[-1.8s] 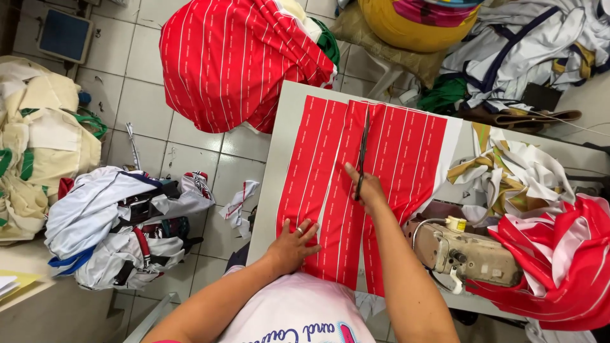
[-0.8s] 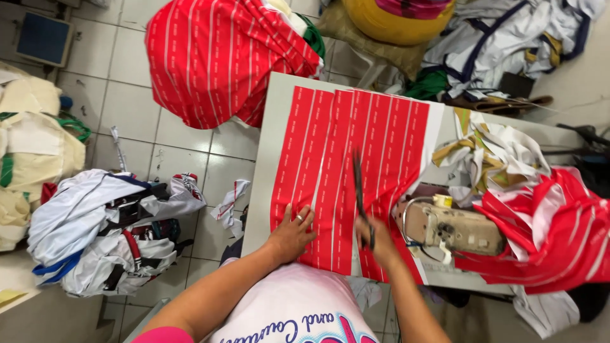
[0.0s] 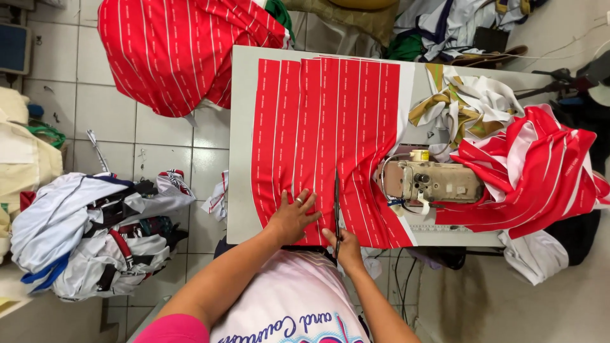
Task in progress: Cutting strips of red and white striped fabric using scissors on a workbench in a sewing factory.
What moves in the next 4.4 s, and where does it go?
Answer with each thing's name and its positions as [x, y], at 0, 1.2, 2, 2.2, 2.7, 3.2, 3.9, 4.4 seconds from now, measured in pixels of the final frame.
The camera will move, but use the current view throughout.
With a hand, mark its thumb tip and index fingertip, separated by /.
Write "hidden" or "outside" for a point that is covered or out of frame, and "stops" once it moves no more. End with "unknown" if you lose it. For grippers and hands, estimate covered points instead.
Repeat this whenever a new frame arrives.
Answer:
black tailor's scissors: [336, 217] [341, 152] [341, 109] [341, 104] [348, 110] [343, 269] [372, 300] [430, 305]
bunch of red striped fabric strips: [297, 151] [297, 151] [297, 151] [297, 151] [297, 151] [281, 162] [295, 163] [454, 250]
left hand: [302, 236]/[319, 215] [302, 231]/[317, 214] [301, 223]/[319, 213] [299, 223]/[319, 212] [303, 228]/[316, 213] [286, 217]/[271, 216] [298, 221]/[298, 219] [507, 255]/[499, 260]
right hand: [323, 230]/[332, 244] [326, 169]/[337, 180] [323, 121]/[340, 129] [322, 114]/[345, 124] [338, 119]/[343, 137] [332, 290]/[337, 303] [363, 327]/[384, 340] [415, 327]/outside

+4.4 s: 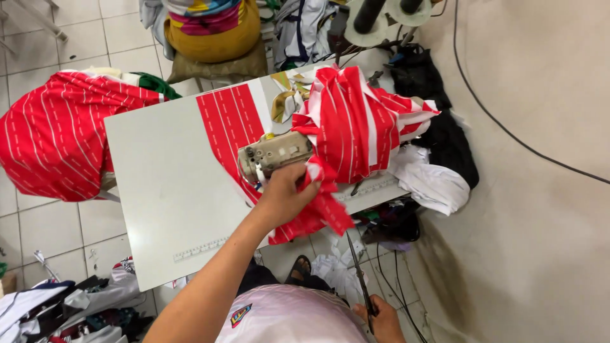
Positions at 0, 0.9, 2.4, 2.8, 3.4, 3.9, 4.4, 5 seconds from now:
black tailor's scissors: [360, 276] [363, 287] [271, 280] [261, 285] [206, 276] [207, 273] [188, 249] [176, 222]
red striped fabric panel with white edge: [234, 148] [234, 148] [181, 159] [180, 171] stops
left hand: [317, 182]/[314, 189] [209, 145]/[201, 140] [206, 219]/[203, 190] [195, 239]/[198, 208] [183, 294]/[177, 261] [180, 293]/[176, 260] [175, 293]/[176, 258] [167, 285]/[177, 257]
right hand: [353, 304]/[374, 314] [356, 313]/[373, 322] [265, 308]/[279, 315] [260, 307]/[273, 314] [200, 302]/[212, 308] [197, 300]/[211, 308] [172, 274]/[189, 283] [163, 245]/[180, 252]

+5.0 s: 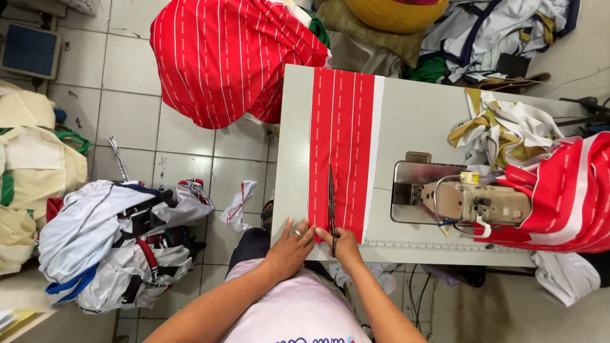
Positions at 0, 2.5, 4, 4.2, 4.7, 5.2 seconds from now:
black tailor's scissors: [332, 210] [363, 289] [347, 229] [349, 214] [352, 191] [355, 164]
right hand: [315, 228]/[326, 241] [367, 310]/[365, 323] [329, 249]/[341, 262] [330, 230]/[340, 243] [335, 208]/[352, 220] [340, 179]/[349, 193]

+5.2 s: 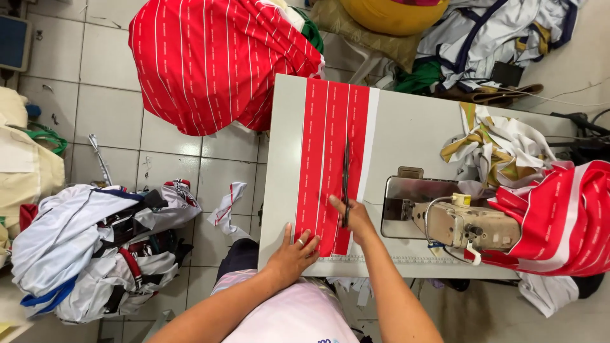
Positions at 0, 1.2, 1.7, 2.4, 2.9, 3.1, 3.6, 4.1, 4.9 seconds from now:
black tailor's scissors: [346, 181] [350, 287] [349, 276] [353, 254] [360, 235] [360, 228] [361, 205] [364, 181] [371, 184]
left hand: [303, 264]/[319, 253] [324, 286]/[340, 259] [324, 287]/[340, 260] [321, 283]/[340, 259] [321, 280]/[339, 258] [320, 281]/[338, 259] [323, 268]/[336, 258] [322, 268]/[334, 255] [330, 258]/[337, 242]
right hand: [330, 197]/[339, 210] [340, 309]/[345, 317] [334, 294]/[342, 308] [335, 273]/[344, 287] [337, 250]/[348, 264] [338, 244]/[350, 259] [340, 221]/[352, 235] [346, 195]/[355, 207] [363, 189]/[363, 209]

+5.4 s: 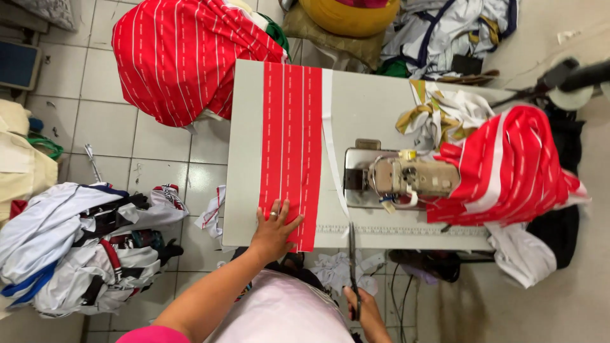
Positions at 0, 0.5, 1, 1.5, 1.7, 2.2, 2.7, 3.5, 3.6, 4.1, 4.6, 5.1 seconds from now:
black tailor's scissors: [353, 270] [328, 274] [283, 227] [276, 203] [278, 202] [273, 167] [274, 140] [269, 96] [270, 97] [270, 80] [309, 205] [298, 202]
left hand: [294, 244]/[302, 216] [286, 286]/[286, 257] [258, 237]/[259, 209] [248, 222]/[258, 194] [250, 223]/[258, 194] [250, 223]/[259, 193] [251, 223]/[260, 195] [247, 217]/[259, 195] [247, 217]/[260, 197] [246, 215]/[259, 197] [265, 227]/[279, 199] [264, 240]/[277, 215]
right hand: [346, 288]/[348, 299] [324, 295]/[330, 305] [281, 245]/[291, 260] [264, 219]/[272, 233] [264, 221]/[275, 233] [259, 180]/[271, 195] [259, 153]/[271, 168] [256, 107]/[269, 125] [255, 108]/[267, 122] [255, 93]/[270, 105] [308, 222]/[314, 238] [284, 219]/[294, 233]

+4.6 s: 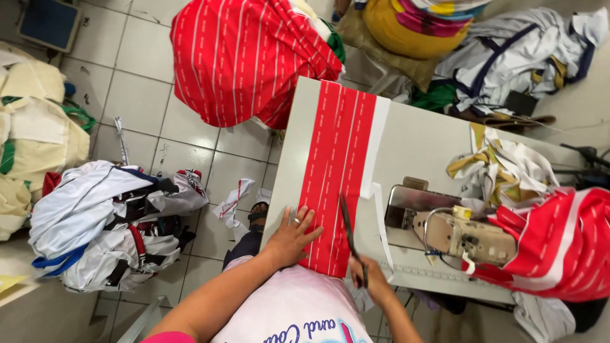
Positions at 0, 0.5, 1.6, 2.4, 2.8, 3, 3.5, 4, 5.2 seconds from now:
black tailor's scissors: [351, 240] [339, 234] [348, 184] [355, 150] [356, 135] [361, 122] [373, 256] [355, 233] [369, 177]
left hand: [305, 256]/[322, 229] [302, 268]/[318, 245] [317, 240]/[332, 221] [312, 237]/[327, 220] [312, 236]/[327, 218] [312, 236]/[327, 219] [326, 251]/[342, 228] [319, 262]/[336, 242] [313, 250]/[339, 239]
right hand: [348, 258]/[351, 274] [324, 250]/[331, 264] [333, 194]/[338, 211] [336, 161]/[344, 177] [340, 144]/[347, 161] [347, 130]/[355, 146] [370, 276]/[375, 291] [338, 246]/[343, 261] [352, 189]/[363, 203]

